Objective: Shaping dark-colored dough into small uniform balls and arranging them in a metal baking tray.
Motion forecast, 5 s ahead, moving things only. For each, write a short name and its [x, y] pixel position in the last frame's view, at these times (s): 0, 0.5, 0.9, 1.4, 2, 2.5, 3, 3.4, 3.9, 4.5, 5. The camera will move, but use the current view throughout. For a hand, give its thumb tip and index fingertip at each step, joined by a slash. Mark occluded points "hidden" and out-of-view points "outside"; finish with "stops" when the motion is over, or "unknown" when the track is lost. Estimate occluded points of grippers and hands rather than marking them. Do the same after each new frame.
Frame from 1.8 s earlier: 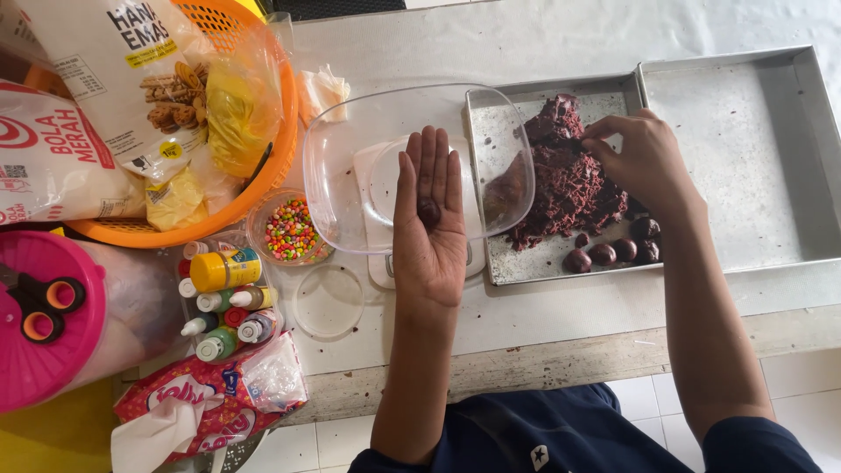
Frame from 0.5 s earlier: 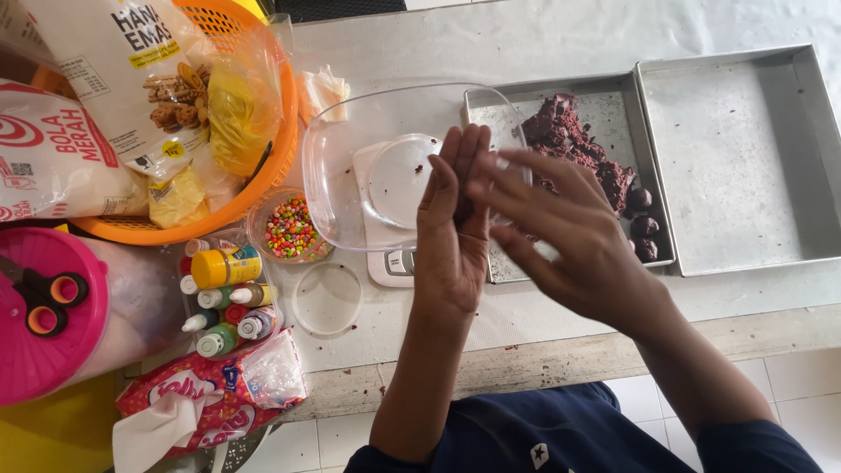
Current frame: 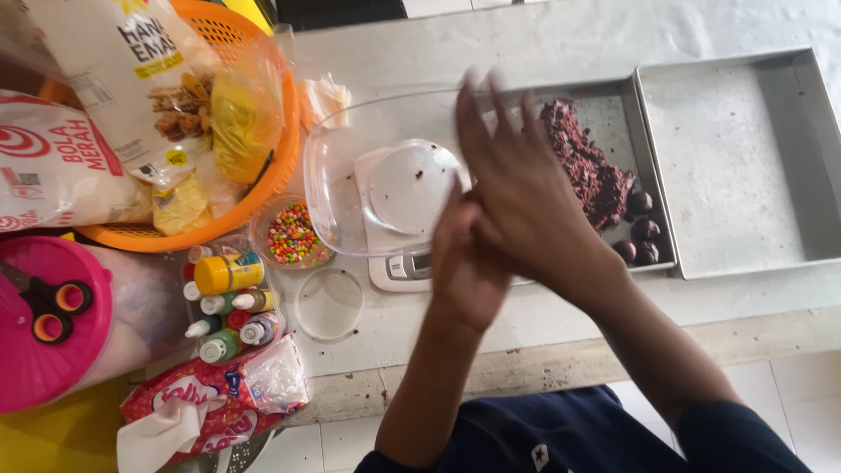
dark dough ball: hidden hidden hidden hidden hidden hidden hidden [428, 226] [427, 219] [412, 178] [415, 177]
left hand: [452, 181]/[485, 140] [408, 248]/[403, 183] [434, 162]/[476, 127] [482, 226]/[510, 150] [491, 187]/[542, 146] [469, 187]/[496, 150] [412, 282]/[391, 200] [392, 164]/[424, 124] [362, 167]/[403, 117] [296, 211]/[318, 177] [308, 206]/[327, 176]
right hand: [482, 224]/[446, 110] [441, 256]/[430, 169] [424, 279]/[431, 181] [406, 352]/[402, 226] [452, 289]/[408, 157] [474, 230]/[440, 159] [455, 294]/[396, 178] [457, 228]/[431, 168] [437, 235]/[421, 205] [418, 197]/[398, 170] [422, 197]/[403, 164]

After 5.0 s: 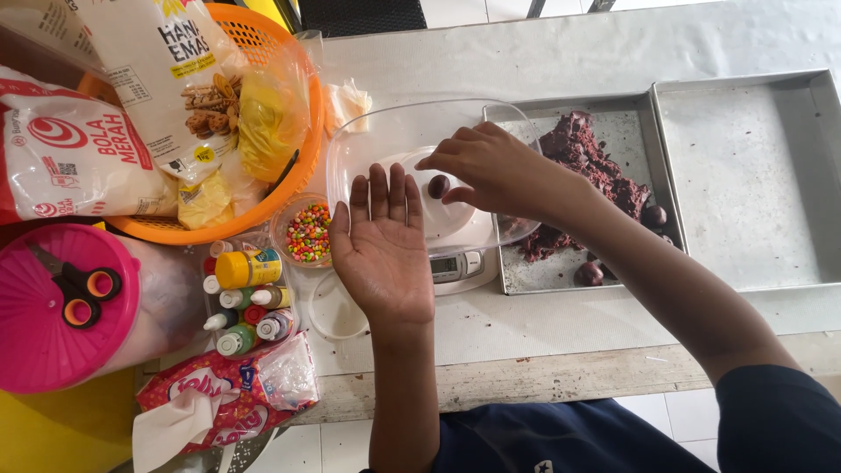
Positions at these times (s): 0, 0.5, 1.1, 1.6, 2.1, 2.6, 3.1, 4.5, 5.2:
dark dough ball: [438, 187] [438, 187] [438, 187] [438, 187] [441, 185] [434, 234] [417, 233] [414, 236] [427, 229]
left hand: [337, 209]/[356, 182] [347, 208]/[361, 185] [346, 209]/[360, 186] [350, 208]/[363, 188] [350, 211]/[364, 191] [407, 193]/[421, 175] [373, 202]/[394, 177] [373, 197]/[397, 185] [446, 189]/[459, 179]
right hand: [445, 206]/[428, 173] [457, 194]/[439, 161] [461, 193]/[443, 162] [456, 198]/[437, 172] [450, 198]/[446, 175] [439, 262]/[428, 215] [605, 169]/[601, 143] [572, 198]/[579, 185] [478, 299]/[466, 241]

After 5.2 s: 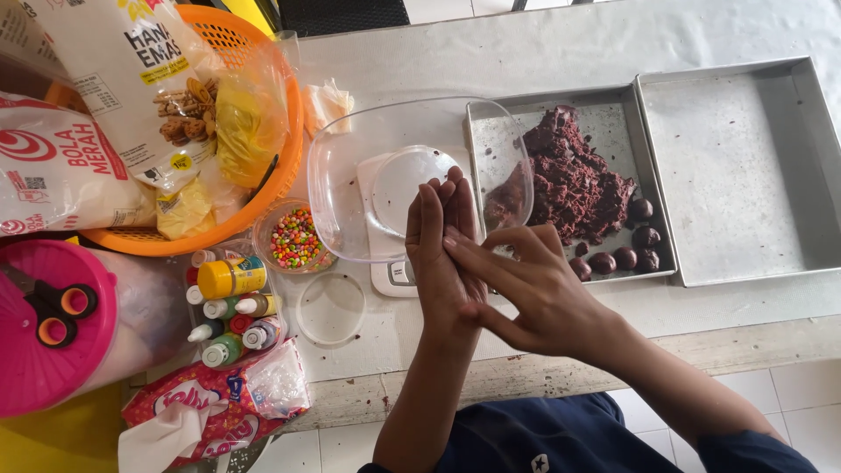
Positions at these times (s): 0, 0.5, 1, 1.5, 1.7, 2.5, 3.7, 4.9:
dark dough ball: [409, 233] [418, 228] [408, 233] [412, 233] [412, 231] [409, 230] [465, 234] [455, 221]
left hand: [426, 192]/[439, 181] [363, 197]/[401, 174] [363, 198]/[387, 180] [412, 205]/[392, 169] [411, 203]/[393, 167] [393, 195]/[395, 165] [451, 197]/[455, 170] [436, 185]/[444, 168]
right hand: [461, 304]/[447, 245] [526, 264]/[507, 219] [618, 160]/[614, 137] [563, 221]/[557, 189] [555, 233]/[549, 197] [549, 197]/[540, 180] [528, 216]/[529, 218] unknown

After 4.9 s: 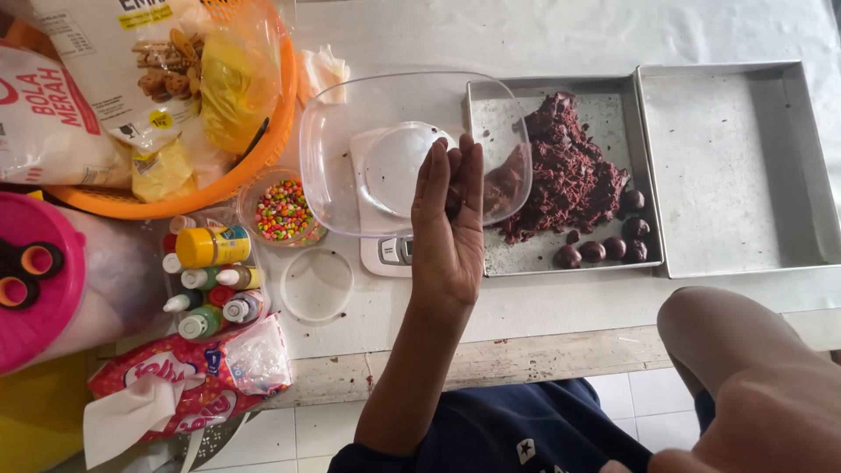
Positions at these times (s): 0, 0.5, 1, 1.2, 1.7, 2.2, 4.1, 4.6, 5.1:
dark dough ball: [453, 200] [438, 197] [433, 201] [444, 203] hidden hidden hidden hidden hidden
left hand: [436, 160]/[444, 143] [420, 150]/[428, 134] [407, 153]/[424, 124] [419, 149]/[456, 122] [467, 179]/[483, 135] [454, 239]/[452, 150] [448, 173]/[493, 131] [504, 205]/[501, 171] [437, 151]/[488, 113]

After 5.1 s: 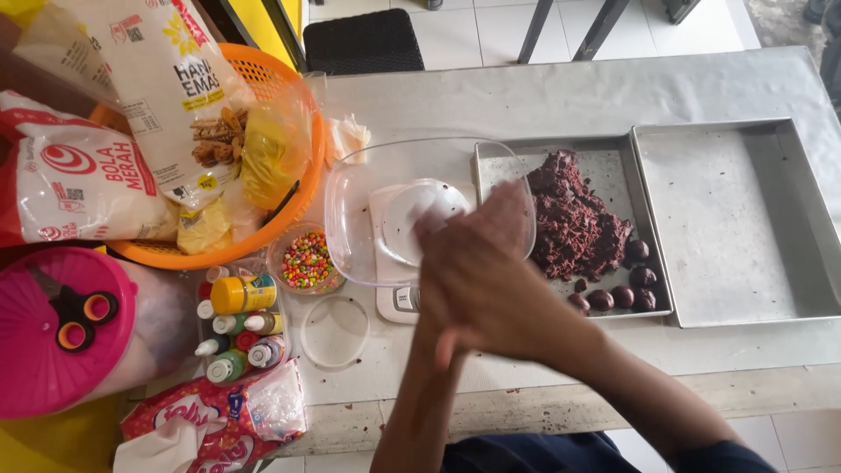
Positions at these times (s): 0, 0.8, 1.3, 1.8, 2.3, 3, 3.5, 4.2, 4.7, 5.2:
dark dough ball: hidden hidden hidden hidden [432, 258] [455, 210] [432, 211] stops
left hand: [447, 207]/[493, 173] [482, 227]/[507, 218] [444, 221]/[483, 187] [492, 243]/[514, 221] [396, 210]/[421, 179] [327, 241]/[351, 205] [325, 245]/[345, 221] [329, 246]/[349, 225] stops
right hand: [438, 357]/[414, 231] [462, 294]/[469, 205] [441, 355]/[401, 240] [480, 242]/[473, 154] [466, 261]/[468, 202] [452, 231]/[452, 203] [427, 230]/[426, 197] [464, 225]/[470, 188] [479, 230]/[482, 193] [447, 232]/[447, 197]

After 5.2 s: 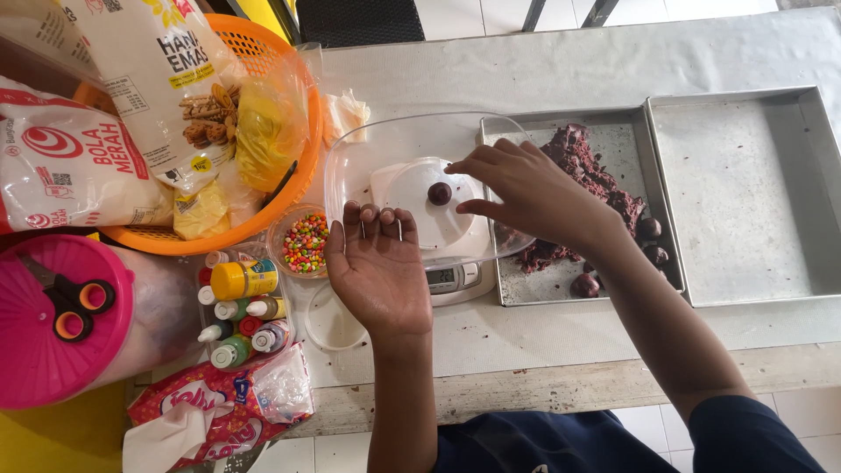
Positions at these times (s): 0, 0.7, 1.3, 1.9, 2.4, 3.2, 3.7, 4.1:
dark dough ball: [440, 193] [456, 184] [559, 274] [551, 284] [551, 284] [551, 284] hidden hidden
small pinch of dark dough: hidden hidden hidden hidden hidden [579, 220] [486, 243] hidden
left hand: [335, 229]/[352, 211] [343, 228]/[359, 209] [355, 224]/[366, 211] [353, 229]/[365, 212] [357, 226]/[369, 210] [363, 222]/[374, 205] [459, 196]/[497, 172] [461, 195]/[491, 176]
right hand: [453, 214]/[452, 177] [454, 203]/[451, 178] [560, 290]/[554, 269] [569, 238]/[569, 196] [555, 233]/[559, 204] [581, 229]/[576, 213] [492, 250]/[484, 225] [489, 260]/[479, 237]

